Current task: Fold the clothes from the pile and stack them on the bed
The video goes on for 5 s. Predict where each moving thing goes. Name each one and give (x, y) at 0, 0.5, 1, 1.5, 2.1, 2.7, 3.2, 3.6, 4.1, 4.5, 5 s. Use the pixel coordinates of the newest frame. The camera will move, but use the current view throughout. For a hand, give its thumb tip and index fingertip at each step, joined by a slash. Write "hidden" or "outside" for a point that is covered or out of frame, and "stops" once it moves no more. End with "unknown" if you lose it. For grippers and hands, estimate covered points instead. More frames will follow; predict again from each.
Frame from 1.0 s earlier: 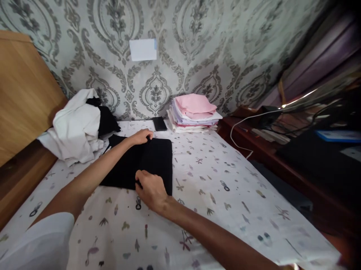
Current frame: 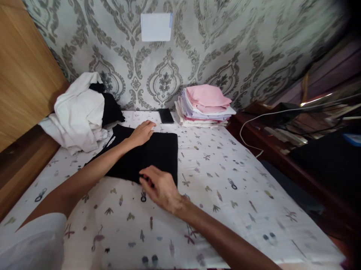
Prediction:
black top: (144, 154) (142, 161) (145, 158) (179, 168) (149, 156) (147, 158) (147, 158) (148, 159) (149, 161) (149, 161) (147, 165)
left hand: (152, 132)/(157, 128) (156, 141)/(157, 135) (167, 138)/(167, 136) (197, 138)/(198, 136) (146, 131)/(147, 127) (140, 134)/(142, 130) (164, 184)/(170, 169) (160, 188)/(170, 177) (161, 203)/(173, 195) (151, 143)/(153, 137) (154, 140)/(152, 137)
right hand: (143, 177)/(139, 174) (175, 167)/(178, 159) (165, 175)/(169, 175) (222, 192)/(222, 188) (135, 176)/(133, 169) (124, 176)/(123, 168) (164, 134)/(162, 132) (162, 137)/(158, 134) (156, 137)/(154, 132) (128, 203)/(124, 183) (163, 180)/(165, 173)

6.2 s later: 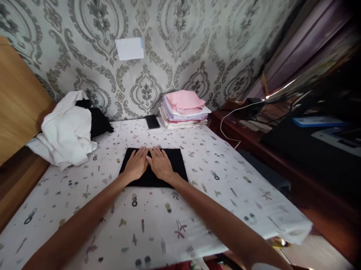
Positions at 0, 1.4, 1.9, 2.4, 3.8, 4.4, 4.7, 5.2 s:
black top: (153, 168) (152, 168) (155, 169) (190, 96) (186, 100) stops
bundle of white and black clothes: (73, 124) (73, 124) (73, 124) (73, 124) (75, 117) (64, 114) stops
left hand: (148, 158)/(150, 149) (132, 150)/(128, 150) (137, 161)/(135, 160) unknown
right hand: (147, 156)/(149, 149) (175, 152)/(178, 152) (180, 167)/(177, 163) (215, 92)/(212, 90) (182, 104)/(181, 101) (100, 131)/(103, 129) (99, 131)/(103, 129) (87, 138)/(89, 138)

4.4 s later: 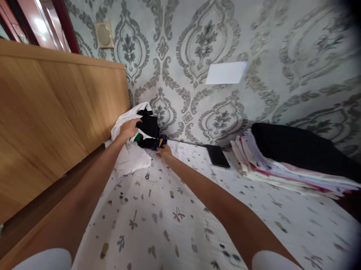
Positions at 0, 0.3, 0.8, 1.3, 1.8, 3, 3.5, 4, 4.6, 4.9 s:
white T-shirt with black logo: (133, 159) (133, 159) (127, 157) (144, 177) (177, 247) outside outside outside hidden hidden
off-white garment with small tag: hidden hidden hidden (129, 162) (129, 162) (129, 162) (140, 188) (156, 144) (148, 156) (137, 150)
left hand: (135, 127)/(142, 121) (134, 127)/(141, 121) (135, 128)/(141, 121) (140, 140)/(146, 130) (166, 219)/(180, 199) (199, 242)/(196, 228) (160, 196)/(166, 190) (130, 123)/(133, 114) (166, 178)/(173, 173) (156, 163)/(157, 160)
right hand: (156, 147)/(158, 145) (154, 145)/(157, 144) (144, 150)/(145, 151) (181, 162)/(183, 165) (211, 224)/(209, 227) (233, 269)/(230, 259) outside/(228, 243) outside outside outside

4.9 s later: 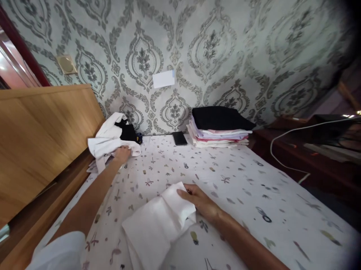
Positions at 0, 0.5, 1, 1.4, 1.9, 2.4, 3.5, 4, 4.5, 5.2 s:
white T-shirt with black logo: (158, 224) (169, 212) (170, 209) (156, 197) (156, 207) (151, 196) (151, 217) hidden outside (176, 199)
off-white garment with small tag: (113, 148) (111, 155) stops
left hand: (131, 155)/(133, 153) (171, 185)/(168, 185) (162, 175)/(161, 176) (134, 160)/(133, 159) (151, 188)/(146, 186) (120, 160)/(118, 160) (125, 161)/(129, 159) (77, 99)/(65, 103) (120, 116)/(112, 121) (142, 152)/(142, 153)
right hand: (176, 190)/(177, 198) (188, 175)/(190, 185) (203, 167)/(195, 174) (177, 195)/(176, 190) (167, 204)/(170, 197) (176, 192)/(178, 190) (192, 176)/(194, 178) unknown

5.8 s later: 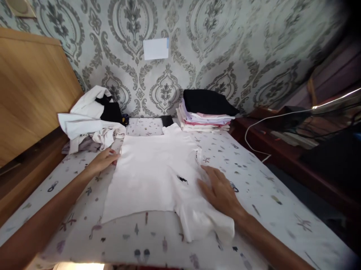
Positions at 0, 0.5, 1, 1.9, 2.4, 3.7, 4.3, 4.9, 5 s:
white T-shirt with black logo: (158, 178) (158, 177) (160, 181) (168, 173) (161, 177) stops
left hand: (121, 154)/(116, 154) (123, 187)/(125, 175) (135, 164)/(137, 161) (187, 223)/(200, 213) (170, 178)/(171, 167) (150, 154)/(147, 145) (147, 145)/(145, 138) (137, 137)/(139, 136) (137, 138)/(139, 137)
right hand: (200, 178)/(200, 166) (209, 234)/(204, 210) (209, 257)/(198, 233) (216, 183)/(215, 183) (182, 194)/(178, 178) (165, 156)/(162, 150) (181, 141)/(176, 140) (176, 129)/(175, 124) (177, 128)/(175, 125)

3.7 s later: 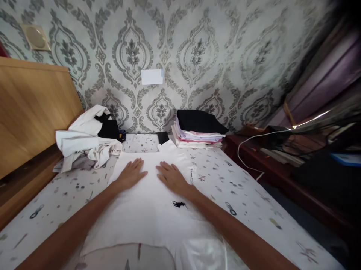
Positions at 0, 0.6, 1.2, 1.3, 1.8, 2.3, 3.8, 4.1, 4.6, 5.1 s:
white T-shirt with black logo: (155, 202) (155, 202) (154, 197) (154, 197) (149, 197) (151, 200) (156, 205) stops
left hand: (145, 172)/(143, 162) (142, 162)/(140, 155) (133, 154)/(135, 152) (133, 154)/(135, 153) (132, 154)/(134, 154) (130, 154)/(131, 156) (151, 164)/(152, 158) (148, 172)/(141, 161) (130, 170)/(123, 160) (140, 177)/(135, 164)
right hand: (160, 174)/(157, 168) (176, 159)/(171, 157) (171, 146)/(170, 141) (172, 145)/(170, 141) (178, 158)/(176, 158) (183, 177)/(178, 176) (174, 163)/(169, 157) (168, 167)/(170, 159) (171, 165)/(172, 159) (169, 176)/(172, 166)

